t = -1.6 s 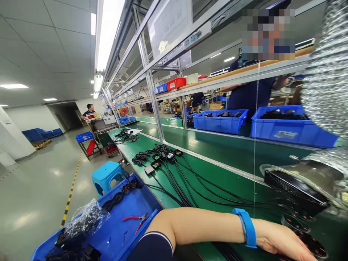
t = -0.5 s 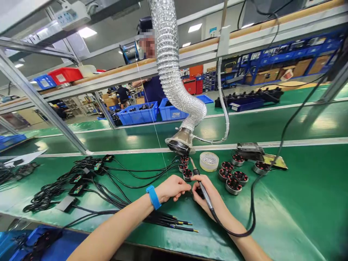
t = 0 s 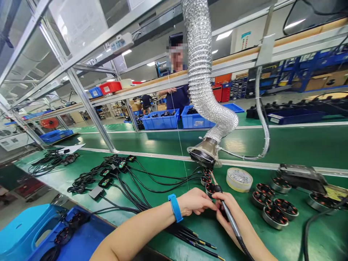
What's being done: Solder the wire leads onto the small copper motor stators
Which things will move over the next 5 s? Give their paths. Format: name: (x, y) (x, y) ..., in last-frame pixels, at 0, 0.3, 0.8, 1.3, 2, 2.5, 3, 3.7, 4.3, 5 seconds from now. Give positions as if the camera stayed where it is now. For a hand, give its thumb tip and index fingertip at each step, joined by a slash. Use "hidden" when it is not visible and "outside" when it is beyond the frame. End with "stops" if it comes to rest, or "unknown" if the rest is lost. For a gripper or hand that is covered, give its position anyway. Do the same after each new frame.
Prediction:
soldering iron: (225, 208) (225, 212) (228, 213) (227, 211) (230, 212) (231, 212) (231, 212) (234, 213) (234, 216) (228, 218)
copper motor stator: (222, 210) (221, 213) (225, 215) (223, 213) (224, 215) (225, 215) (225, 215) (227, 216) (222, 217) (220, 212)
left hand: (224, 211)/(209, 206) (219, 211)/(207, 207) (220, 205)/(212, 211) (221, 203)/(211, 210) (219, 203)/(213, 214) (222, 211)/(214, 215) (221, 208)/(216, 216) (226, 218)/(214, 217) (217, 212)/(208, 212) (215, 209)/(210, 216)
right hand: (219, 207)/(213, 197) (220, 211)/(212, 200) (222, 213)/(215, 200) (222, 213)/(215, 201) (222, 211)/(218, 200) (223, 209)/(219, 201) (223, 211)/(219, 201) (224, 209)/(222, 201) (222, 207)/(220, 200) (217, 209)/(213, 205)

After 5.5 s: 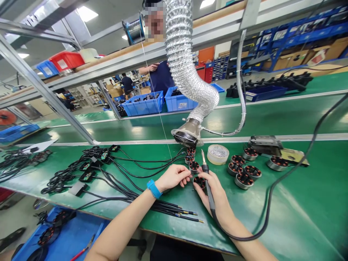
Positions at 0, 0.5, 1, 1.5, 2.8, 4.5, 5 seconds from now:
soldering iron: (209, 188) (205, 180) (204, 179) (203, 181) (254, 197) hidden hidden
copper motor stator: (200, 183) (197, 177) stops
thin silver solder wire: (158, 107) (159, 107) (133, 110) (127, 108) (154, 110) stops
black cable with wire leads: (136, 186) (167, 191) (155, 192) (155, 183) (155, 168) stops
left hand: (192, 170)/(190, 176) (176, 167)/(175, 173) (140, 186)/(140, 189) (125, 174)/(126, 176) (180, 209)/(177, 209) (200, 184)/(198, 191) (198, 184)/(194, 190)
right hand: (196, 182)/(197, 175) (195, 177)/(196, 169) (192, 181)/(195, 167) (192, 177)/(195, 168) (241, 192)/(240, 181) unknown

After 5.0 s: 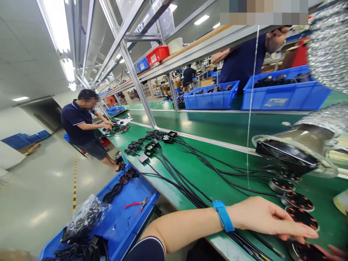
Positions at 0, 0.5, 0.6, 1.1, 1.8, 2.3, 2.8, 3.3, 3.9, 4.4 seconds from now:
soldering iron: hidden outside outside outside outside outside (345, 253) (334, 254) (324, 260) (337, 260)
copper motor stator: hidden (310, 256) (314, 259) outside (296, 245) (291, 242) (304, 246) hidden hidden (305, 244)
thin silver solder wire: (252, 103) (252, 103) (252, 103) (252, 103) (258, 104) (261, 104) (260, 107) (257, 113) (257, 118) (258, 108)
left hand: (312, 242)/(297, 244) (298, 249)/(299, 258) (313, 256)/outside (268, 224)/(274, 237) (290, 218)/(279, 219) (301, 232)/(283, 232) (288, 223)/(278, 223) (276, 217)/(265, 218) (268, 209)/(260, 212) (289, 232)/(275, 233)

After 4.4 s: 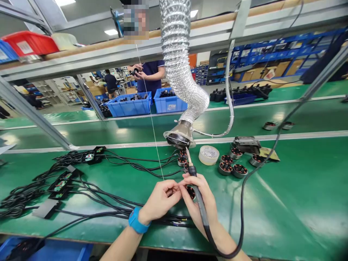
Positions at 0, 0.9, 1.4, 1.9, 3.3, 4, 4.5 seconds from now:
soldering iron: (198, 194) (215, 195) (226, 204) (227, 203) (195, 192) (196, 197) (228, 218)
left hand: (184, 191)/(180, 196) (182, 186)/(179, 189) (182, 185)/(180, 188) (182, 184)/(179, 188) (181, 187)/(179, 190) stops
right hand: (185, 187)/(185, 181) (203, 188)/(200, 177) (207, 193)/(200, 191) (210, 193)/(202, 190) (187, 185)/(182, 173) (189, 190)/(184, 178) (215, 208)/(207, 204)

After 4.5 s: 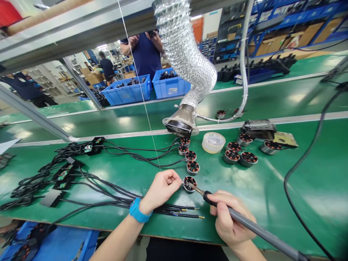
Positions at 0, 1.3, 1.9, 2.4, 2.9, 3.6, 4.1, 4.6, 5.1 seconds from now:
soldering iron: (234, 214) (233, 212) (196, 194) (198, 198) (200, 199) (204, 194) (231, 222) (230, 226) (233, 224)
right hand: (219, 201)/(210, 197) (214, 196)/(207, 191) (189, 185)/(181, 173) (191, 189)/(184, 178) (191, 187)/(186, 177) (193, 184)/(191, 174) (214, 203)/(208, 199) (212, 207)/(205, 205) (217, 206)/(210, 203)

